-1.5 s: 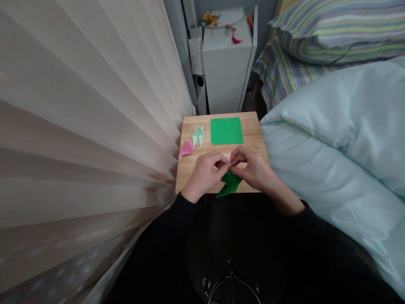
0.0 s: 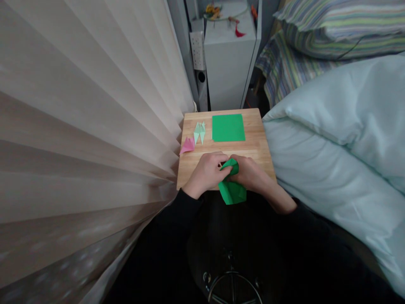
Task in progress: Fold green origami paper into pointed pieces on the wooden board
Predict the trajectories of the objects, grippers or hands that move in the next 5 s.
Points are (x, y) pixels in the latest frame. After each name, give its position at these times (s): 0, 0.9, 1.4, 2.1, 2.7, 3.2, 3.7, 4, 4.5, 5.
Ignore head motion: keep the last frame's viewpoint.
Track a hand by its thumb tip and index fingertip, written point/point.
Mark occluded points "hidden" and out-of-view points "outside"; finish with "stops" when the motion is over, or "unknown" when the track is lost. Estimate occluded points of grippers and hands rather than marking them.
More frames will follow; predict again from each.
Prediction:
creased green origami paper: (231, 185) (232, 181) (233, 182) (232, 178) (236, 176) (236, 178) (236, 173) (236, 169) (237, 175) (236, 177)
left hand: (230, 167)/(225, 172) (231, 160)/(225, 165) (231, 157)/(224, 161) (231, 157)/(229, 156) (231, 159)/(231, 157) (232, 160)/(231, 157) (228, 156)/(225, 154) (226, 154)/(223, 152) (231, 158)/(227, 155) (232, 156)/(226, 153)
right hand: (229, 177)/(230, 171) (228, 165)/(230, 168) (228, 167)/(233, 172) (230, 161)/(232, 167) (234, 163)/(239, 162) (234, 162)/(240, 161) (236, 160)/(242, 158) (238, 157)/(244, 154) (235, 158)/(237, 161) (235, 158)/(237, 162)

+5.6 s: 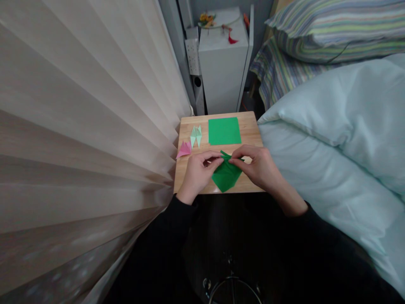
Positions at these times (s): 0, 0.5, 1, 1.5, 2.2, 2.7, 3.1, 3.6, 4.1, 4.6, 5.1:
creased green origami paper: (227, 173) (225, 176) (224, 175) (226, 178) (229, 179) (230, 180) (228, 179) (228, 177) (225, 159) stops
left hand: (224, 160)/(226, 158) (229, 160)/(227, 161) (229, 161)/(226, 162) (229, 162)/(226, 163) (227, 161)/(226, 163) (227, 163)/(226, 164) (226, 164)/(226, 167) (223, 160)/(224, 163) (218, 161)/(215, 149) (218, 155)/(221, 149) (210, 149)/(211, 146)
right hand: (230, 159)/(232, 164) (229, 162)/(231, 166) (228, 162)/(231, 167) (228, 163)/(230, 164) (227, 164)/(229, 167) (228, 165)/(229, 168) (227, 166)/(227, 169) (228, 172)/(228, 174) (232, 160)/(234, 161) (232, 154)/(233, 154) (232, 154)/(235, 145)

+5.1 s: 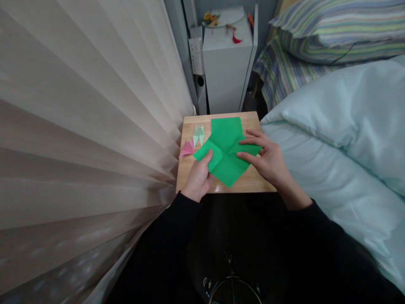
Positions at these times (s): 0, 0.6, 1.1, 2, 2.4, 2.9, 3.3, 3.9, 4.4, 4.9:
creased green origami paper: (228, 157) (224, 153) (230, 174) (234, 181) (233, 186) (232, 184) (231, 186) (231, 181) (231, 181) (231, 175)
left hand: (213, 148)/(214, 145) (202, 142)/(195, 134) (230, 159)/(230, 161) (236, 163)/(235, 163) (238, 164)/(235, 166) (235, 163)/(235, 167) (236, 164)/(234, 169) (232, 165)/(231, 168) (231, 165)/(232, 170) (228, 164)/(228, 168)
right hand: (236, 154)/(239, 145) (240, 151)/(242, 148) (235, 153)/(240, 155) (232, 156)/(237, 159) (233, 155)/(234, 155) (227, 160)/(233, 162) (227, 161)/(233, 164) (235, 160)/(238, 162) (238, 157)/(241, 159) (241, 155)/(244, 158)

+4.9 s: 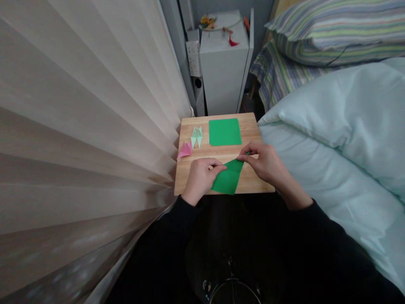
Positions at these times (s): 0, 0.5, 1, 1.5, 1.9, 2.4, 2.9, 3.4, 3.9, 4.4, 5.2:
creased green origami paper: (228, 177) (224, 172) (227, 172) (222, 178) (222, 182) (219, 181) (221, 185) (219, 186) (223, 188) (227, 186) (212, 173)
left hand: (226, 166)/(225, 170) (219, 166)/(219, 169) (221, 168)/(221, 169) (227, 161)/(220, 162) (222, 155)/(220, 153) (222, 156)/(223, 158) (224, 157)/(223, 158) (224, 157)/(222, 159) (222, 156)/(221, 159) (226, 161)/(223, 162) (196, 145)/(195, 148)
right hand: (239, 156)/(241, 159) (251, 145)/(254, 148) (236, 163)/(236, 167) (223, 168)/(226, 174) (218, 173)/(225, 179) (219, 167)/(223, 172) (221, 165)/(223, 168) (219, 166)/(221, 168) (219, 166)/(221, 169) (222, 165)/(224, 168) (223, 170)/(227, 174)

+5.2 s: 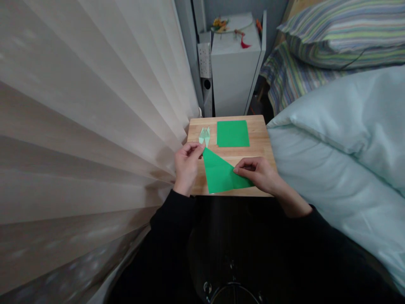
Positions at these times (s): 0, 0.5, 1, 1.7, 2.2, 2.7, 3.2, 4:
creased green origami paper: (221, 173) (222, 168) (229, 155) (226, 164) (229, 155) (227, 152) (225, 156) (231, 165)
left hand: (206, 145)/(204, 147) (210, 147)/(206, 154) (226, 154)/(220, 155) (221, 156)/(221, 151) (213, 156)/(209, 155) (222, 157)/(210, 144) (235, 164)/(233, 158) (233, 159)/(227, 154)
right hand: (232, 171)/(236, 175) (236, 165)/(240, 171) (240, 159)/(240, 166) (238, 158)/(234, 150) (249, 157)/(251, 157) (237, 171)/(230, 174) (230, 168)/(233, 171) (239, 156)/(244, 159)

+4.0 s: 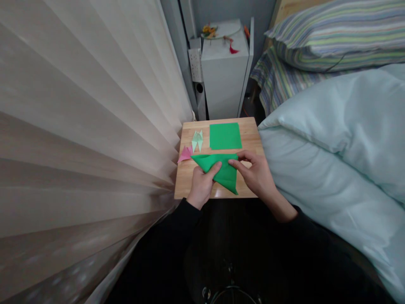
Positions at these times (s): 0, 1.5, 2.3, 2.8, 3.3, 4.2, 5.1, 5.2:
creased green origami paper: (221, 169) (219, 171) (222, 171) (218, 166) (222, 167) (228, 162) (225, 160) (223, 162)
left hand: (223, 162)/(218, 158) (227, 167)/(218, 157) (221, 161)/(218, 162) (206, 149)/(204, 155) (207, 151)/(203, 157) (202, 148)/(197, 149) (206, 149)/(206, 147) (207, 150)/(206, 152)
right hand: (229, 160)/(234, 162) (229, 161)/(233, 166) (230, 163)/(234, 169) (227, 160)/(233, 166) (230, 159)/(235, 164) (237, 154)/(243, 158) (236, 153)/(241, 157) (234, 156)/(239, 160)

